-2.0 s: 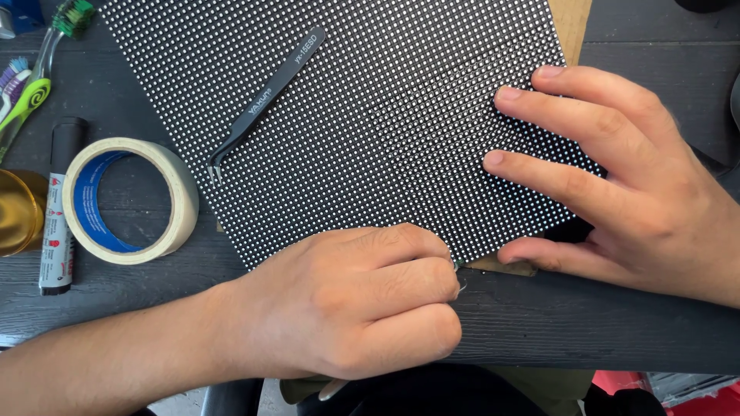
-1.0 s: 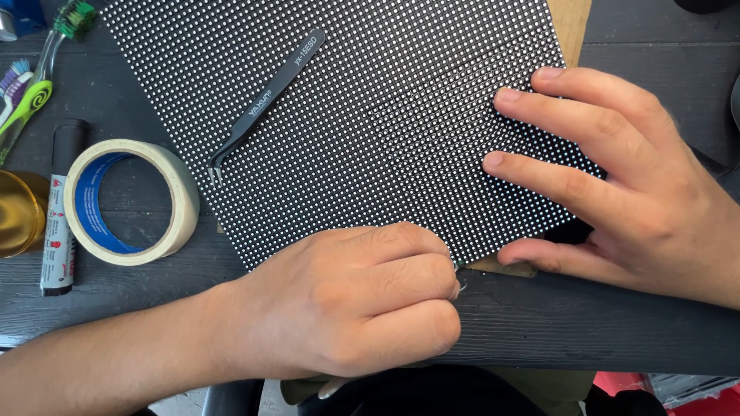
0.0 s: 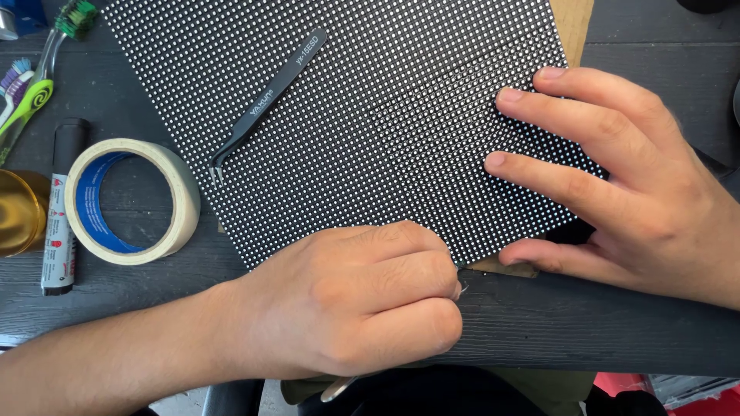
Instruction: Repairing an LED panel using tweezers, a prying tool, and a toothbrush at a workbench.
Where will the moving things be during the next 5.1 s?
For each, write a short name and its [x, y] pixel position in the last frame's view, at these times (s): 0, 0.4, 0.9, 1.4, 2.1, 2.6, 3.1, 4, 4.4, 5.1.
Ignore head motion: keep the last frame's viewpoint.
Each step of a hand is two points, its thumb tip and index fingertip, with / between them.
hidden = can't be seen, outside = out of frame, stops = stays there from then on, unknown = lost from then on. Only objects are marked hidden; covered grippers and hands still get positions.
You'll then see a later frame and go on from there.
silver perforated curved tweezers: [388, 344] [390, 344] [385, 340] [449, 144] [405, 146] stops
lime green toothbrush: [35, 97] [35, 97] [35, 97] [35, 97] [35, 97] outside [28, 88] [324, 200] [338, 217] [332, 199]
left hand: [445, 286]/[423, 318] [448, 290]/[425, 318] [440, 298]/[429, 312] [417, 206]/[425, 143] [106, 23]/outside outside [31, 87]/outside [360, 240]/[376, 251] [358, 235]/[386, 248] [363, 228]/[387, 235]
right hand: [507, 258]/[496, 162] [507, 258]/[497, 162] [507, 258]/[496, 161] [506, 264]/[495, 167] [518, 304]/[504, 221] [518, 316]/[502, 240] [513, 315]/[497, 238] [497, 275]/[486, 188] [496, 274]/[484, 184] [493, 273]/[485, 181]

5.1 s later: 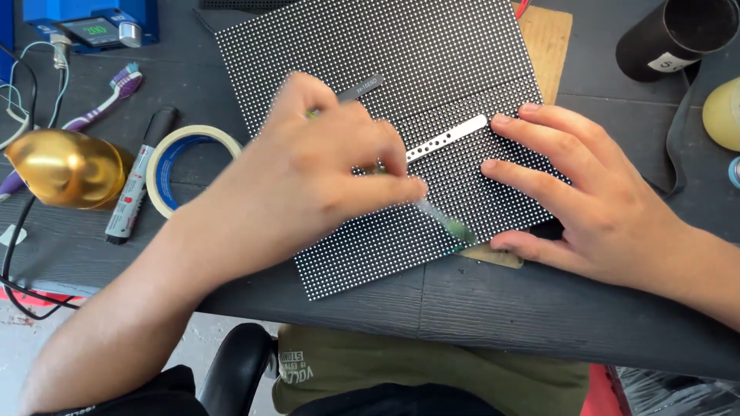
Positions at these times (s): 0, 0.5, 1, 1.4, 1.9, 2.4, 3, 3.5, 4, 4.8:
silver perforated curved tweezers: [432, 144] [432, 144] [432, 144] [432, 144] [432, 144] [436, 158] [388, 170] [405, 278] stops
lime green toothbrush: [379, 171] [378, 178] [377, 181] [378, 182] [368, 109] stops
left hand: [406, 182]/[422, 188] [402, 184]/[419, 195] [400, 191]/[414, 197] [402, 192]/[418, 200] [363, 113]/[361, 118] [418, 180]/[414, 162] [439, 206]/[456, 189] [439, 244]/[438, 249] [440, 243]/[445, 248] [439, 235]/[432, 250]

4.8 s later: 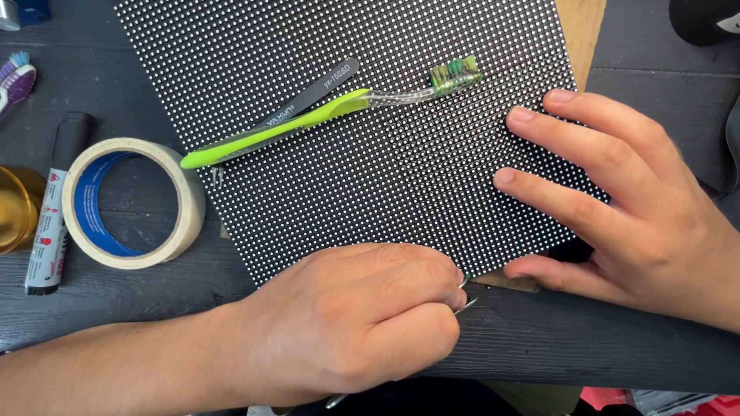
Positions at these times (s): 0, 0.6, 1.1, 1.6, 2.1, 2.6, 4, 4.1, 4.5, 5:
silver perforated curved tweezers: [399, 347] [398, 346] [400, 348] [397, 349] [394, 352] [392, 357] stops
left hand: [437, 306]/[428, 323] [440, 306]/[427, 322] [440, 314]/[431, 324] [437, 311]/[425, 327] [437, 306]/[420, 331] [436, 305]/[415, 335] stops

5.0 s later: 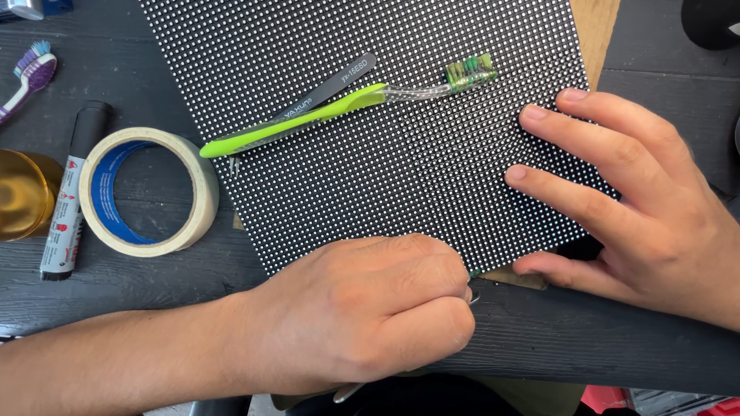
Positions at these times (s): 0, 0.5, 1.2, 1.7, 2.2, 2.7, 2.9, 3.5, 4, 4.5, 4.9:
silver perforated curved tweezers: [406, 343] [405, 345] [403, 346] [409, 354] [410, 347] [391, 162] [378, 131] [362, 139] stops
black curved tweezers: [301, 107] [301, 107] [301, 107] [301, 107] [301, 107] [301, 107] [301, 107] [270, 126] [426, 292] [452, 258] [444, 243]
left hand: [451, 294]/[427, 324] [452, 294]/[427, 326] [452, 293]/[425, 326] [459, 305]/[426, 340] [464, 318]/[455, 322] [395, 249]/[414, 167] [349, 188]/[344, 161] [276, 146]/[277, 117] [429, 306]/[465, 283] [471, 287]/[480, 207] [468, 269]/[444, 230]
right hand: [520, 267]/[515, 173] [520, 265]/[515, 174] [520, 268]/[513, 172] [521, 268]/[517, 173] [522, 267]/[518, 173] [523, 271]/[524, 184] [524, 278]/[527, 194] [522, 280]/[525, 195] [526, 276]/[528, 184] [527, 274]/[524, 177] [525, 270]/[523, 175]

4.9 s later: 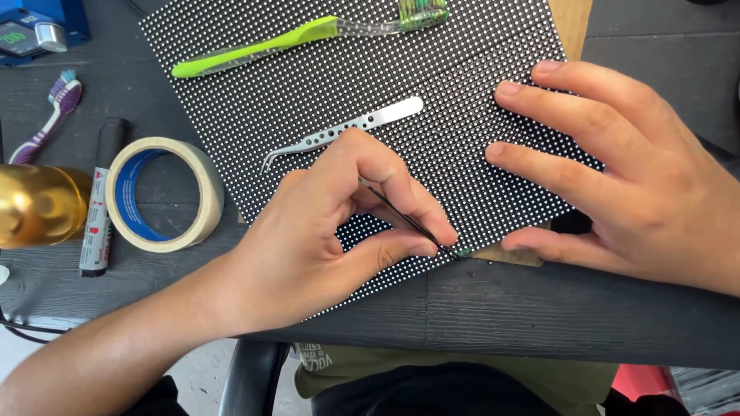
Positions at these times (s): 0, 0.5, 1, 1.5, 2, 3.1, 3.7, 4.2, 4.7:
black curved tweezers: [407, 218] [411, 224] [422, 229] hidden hidden [424, 254] [425, 232] [424, 232] [424, 225]
left hand: [433, 242]/[402, 204] [431, 245]/[398, 213] [435, 247]/[413, 225] [446, 300]/[470, 314] [504, 351]/[478, 366] [448, 280]/[430, 253] [444, 258]/[428, 225] [442, 255]/[426, 226] [439, 250]/[423, 218]

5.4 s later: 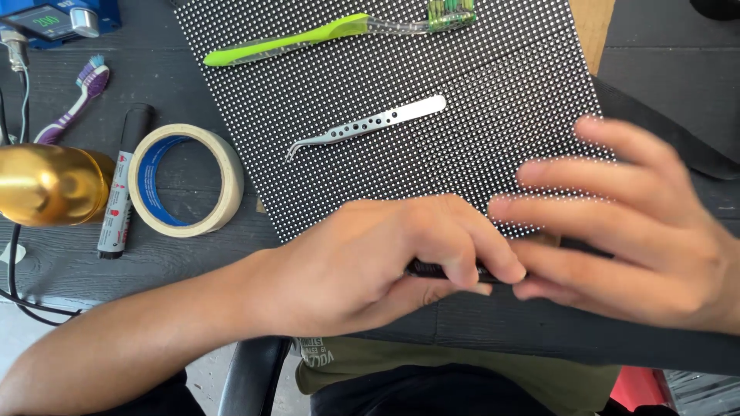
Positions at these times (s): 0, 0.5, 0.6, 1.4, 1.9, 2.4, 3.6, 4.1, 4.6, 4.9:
silver perforated curved tweezers: [364, 124] [364, 124] [364, 124] [411, 119] [509, 272] [474, 324] hidden hidden [487, 306] [501, 333]
black curved tweezers: [451, 273] [414, 207] [406, 190] [383, 160] stops
left hand: [462, 281]/[459, 279] [460, 237]/[443, 195] [460, 220]/[460, 163] [375, 128]/[393, 103] [482, 284]/[491, 249] [477, 304]/[491, 292] unknown
right hand: [538, 289]/[516, 249] [550, 215]/[548, 204] [558, 207]/[566, 198] [540, 281]/[556, 180] [537, 257]/[565, 184] [545, 256]/[561, 184] [637, 252]/[618, 185] [626, 262]/[638, 189] [610, 262]/[610, 186] [568, 259]/[582, 189]

